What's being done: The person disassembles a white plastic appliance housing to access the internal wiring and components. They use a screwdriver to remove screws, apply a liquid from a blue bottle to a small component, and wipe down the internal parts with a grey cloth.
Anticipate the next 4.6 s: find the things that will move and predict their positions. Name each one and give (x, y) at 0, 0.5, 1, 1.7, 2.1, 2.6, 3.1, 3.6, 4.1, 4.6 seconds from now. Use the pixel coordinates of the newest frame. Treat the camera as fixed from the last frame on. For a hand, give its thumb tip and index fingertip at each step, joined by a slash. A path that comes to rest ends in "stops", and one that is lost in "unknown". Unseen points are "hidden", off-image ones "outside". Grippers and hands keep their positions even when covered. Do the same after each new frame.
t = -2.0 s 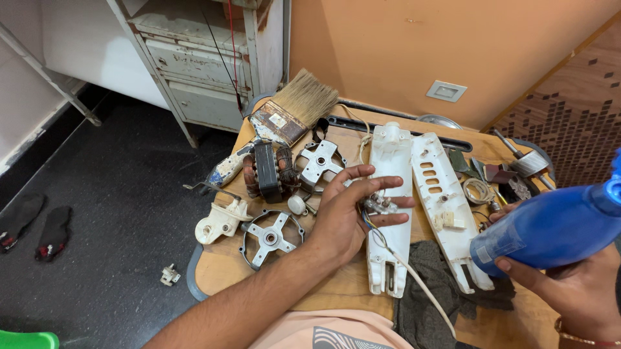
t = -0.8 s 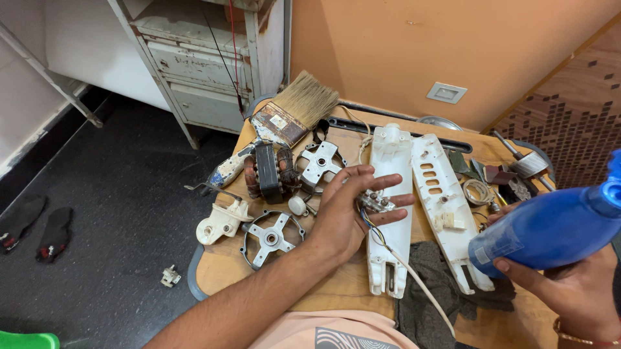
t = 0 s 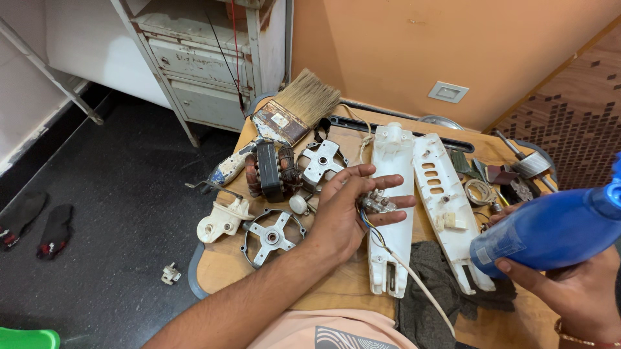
blue plastic bottle: (551, 231) (551, 231) (552, 231) (554, 234) (554, 234) (552, 234) (549, 234) (557, 227) (557, 210) (474, 188)
push-button switch assembly with white cord: (376, 202) (370, 194) (370, 198) (372, 202) (371, 196) (375, 201) (367, 195) (388, 192) (411, 204) (411, 204)
left hand: (366, 178)/(370, 167) (381, 186)/(364, 169) (379, 183)/(367, 168) (360, 173)/(371, 166) (378, 187)/(371, 166) (373, 183)/(371, 166) (389, 200)/(374, 162) (398, 192)/(390, 185) (469, 175)/(449, 127) (507, 149)/(514, 103)
right hand: (503, 259)/(523, 208) (501, 259)/(517, 212) (501, 258)/(515, 216) (504, 261)/(514, 218) (503, 262)/(519, 214) (503, 262)/(523, 209) (502, 262)/(524, 209) (505, 254)/(522, 211) (495, 242)/(531, 189) (438, 225)/(476, 153)

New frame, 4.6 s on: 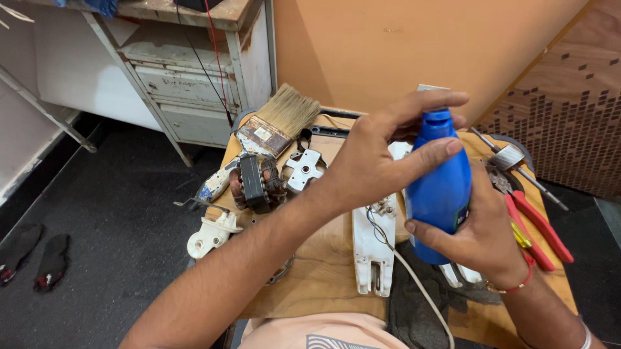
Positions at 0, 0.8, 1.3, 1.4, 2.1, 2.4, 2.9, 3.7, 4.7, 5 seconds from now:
blue plastic bottle: (438, 186) (424, 156) (63, 79) (51, 108) (231, 230) (183, 305) stops
push-button switch assembly with white cord: (381, 206) (381, 206) (381, 206) (381, 206) (381, 206) (381, 206) (381, 206) (381, 206) (339, 190) (339, 196)
dark grey cloth: (421, 296) (421, 296) (421, 296) (421, 296) (421, 296) (421, 296) (421, 296) (417, 248) (416, 212) (367, 219)
plain white plastic housing half: (376, 219) (376, 219) (376, 219) (376, 219) (376, 219) (376, 219) (376, 219) (376, 219) (376, 219) (362, 197)
slotted white plastic housing half: (456, 271) (456, 271) (456, 271) (456, 271) (456, 271) (456, 271) (456, 271) (416, 184) (407, 181) (407, 181)
left hand: (457, 148)/(460, 104) (446, 197)/(403, 114) (159, 90)/(95, 39) (182, 111)/(136, 75) (242, 221)/(219, 216) (199, 217)/(177, 217) unknown
right hand: (412, 225)/(440, 152) (393, 193)/(450, 127) (494, 275)/(512, 240) (502, 283)/(518, 250) (513, 292)/(515, 267) (509, 284)/(504, 262) (427, 277)/(422, 244) (436, 247)/(430, 231) (434, 212)/(438, 194) (375, 250)/(370, 240)

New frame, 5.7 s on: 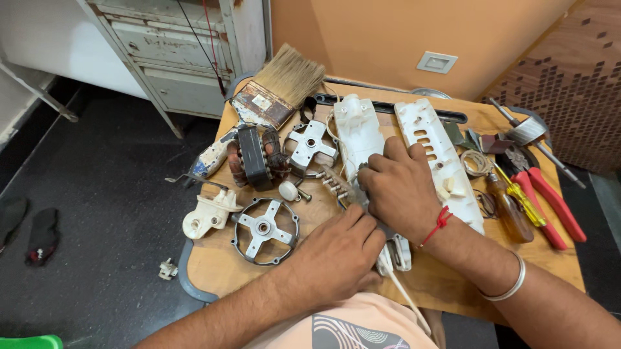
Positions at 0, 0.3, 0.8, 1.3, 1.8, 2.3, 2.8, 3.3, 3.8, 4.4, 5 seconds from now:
push-button switch assembly with white cord: (335, 182) (336, 178) (346, 181) (348, 179) (347, 181) (348, 178) (348, 178) (348, 178) (348, 178) (353, 180) (381, 163)
dark grey cloth: (367, 184) (379, 207) (381, 159) (380, 161) (440, 156) (422, 149) (476, 133) (443, 117) (435, 171) (458, 147) (396, 191)
plain white plastic housing half: (367, 170) (377, 173) (392, 190) (392, 187) (393, 185) (408, 185) stops
left hand: (376, 284)/(372, 243) (381, 273)/(380, 234) (391, 282)/(385, 233) (383, 278)/(378, 239) (386, 282)/(380, 242) (440, 156)/(442, 159) (452, 174)/(449, 155) (442, 168)/(468, 160) (440, 187)/(446, 150) (323, 183)/(348, 157) (374, 179)/(371, 160)
right hand: (373, 192)/(369, 186) (389, 218)/(384, 215) (395, 151)/(382, 129) (390, 156)/(373, 147) (430, 153)/(412, 150) (418, 155)/(420, 138) (465, 115)/(465, 122) (469, 91)/(471, 80) (410, 170)/(409, 160) (479, 122)/(477, 122) (409, 177)/(399, 150)

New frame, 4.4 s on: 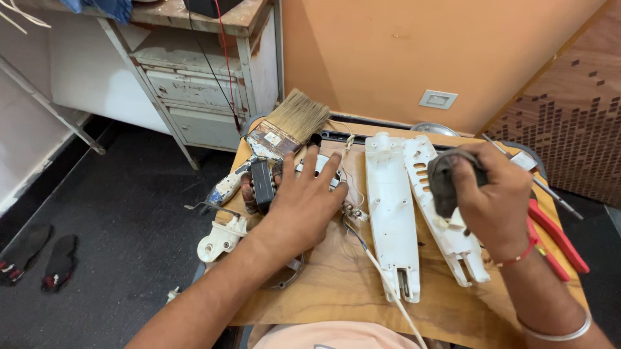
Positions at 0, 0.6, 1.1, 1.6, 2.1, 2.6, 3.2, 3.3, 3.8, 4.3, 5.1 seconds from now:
push-button switch assembly with white cord: (349, 207) (371, 193) (373, 191) (387, 201) (391, 196) (398, 188) (399, 199) (412, 204) (427, 204) (400, 186) (404, 196)
dark grey cloth: (450, 178) (394, 218) (401, 217) (454, 207) (408, 217) (418, 208) (414, 206) (422, 204) (434, 184) (416, 185) (421, 186)
left hand: (324, 210)/(346, 186) (367, 207)/(365, 190) (370, 206)/(371, 189) (376, 212)/(377, 192) (384, 208)/(372, 140) (410, 206)/(397, 191) (403, 209)/(386, 166) (411, 207)/(390, 165) (426, 230)/(414, 177) (404, 192)/(404, 185) (411, 205)/(406, 176)
right hand: (461, 157)/(460, 157) (400, 205)/(390, 181) (401, 200)/(398, 192) (462, 182)/(456, 170) (404, 195)/(385, 186) (412, 174)/(405, 175) (413, 169)/(394, 160) (425, 161)/(409, 156) (447, 142)/(427, 158) (432, 157)/(408, 148) (425, 169)/(414, 159)

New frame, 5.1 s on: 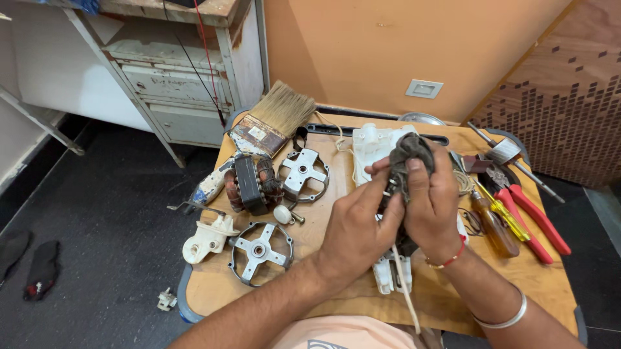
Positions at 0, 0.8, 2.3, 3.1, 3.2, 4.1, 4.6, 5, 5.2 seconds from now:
push-button switch assembly with white cord: (392, 186) (401, 189) (397, 193) (378, 185) (372, 182) (349, 194) stops
dark grey cloth: (409, 174) (417, 181) (426, 199) (497, 208) (512, 224) (537, 319) (524, 281) (511, 264) (507, 247)
small cream plastic button cap: hidden hidden hidden hidden hidden (437, 201) (449, 203) (457, 205) (462, 207)
left hand: (399, 195)/(394, 165) (399, 212)/(385, 152) (372, 219)/(381, 158) (379, 209)/(366, 164) (379, 203)/(361, 167) (355, 211)/(336, 179) (433, 225)/(433, 214) (427, 220)/(429, 205) (462, 217)/(455, 203)
right hand: (413, 157)/(401, 148) (426, 151)/(400, 144) (426, 177)/(405, 170) (504, 158)/(501, 167) (522, 186)/(518, 198) (505, 286)/(501, 275) (508, 235)/(519, 216) (514, 222)/(514, 213) (534, 208)/(536, 201)

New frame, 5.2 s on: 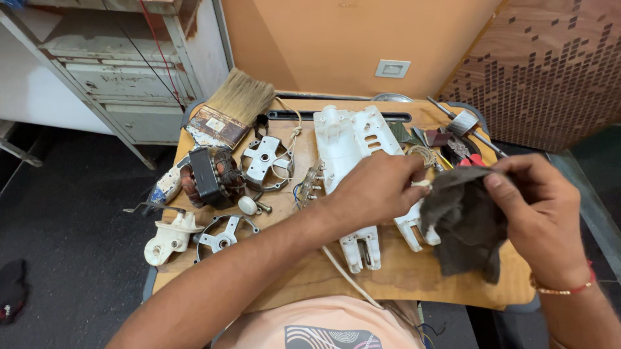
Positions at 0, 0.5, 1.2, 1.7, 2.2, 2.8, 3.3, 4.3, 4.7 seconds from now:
dark grey cloth: (466, 220) (447, 206) (461, 208) (463, 211) (456, 224) (462, 232) (487, 245) (402, 193) (399, 177)
small cream plastic button cap: (422, 184) (435, 183) (457, 180) (447, 190) (436, 200) (431, 201) (392, 190) (404, 220) hidden
left hand: (422, 194)/(415, 182) (430, 201)/(425, 165) (441, 217)/(434, 177) (441, 209)/(434, 185) (431, 212)/(435, 188) (424, 210)/(432, 197) (387, 200)/(391, 192) (386, 224)/(401, 212) (376, 197)/(376, 193)
right hand: (488, 179)/(490, 173) (444, 184)/(443, 168) (463, 189)/(461, 172) (466, 187)/(457, 174) (454, 202)/(459, 191) (478, 203)/(466, 185) (531, 191)/(492, 219) (419, 141)/(405, 148) (416, 205)/(410, 180)

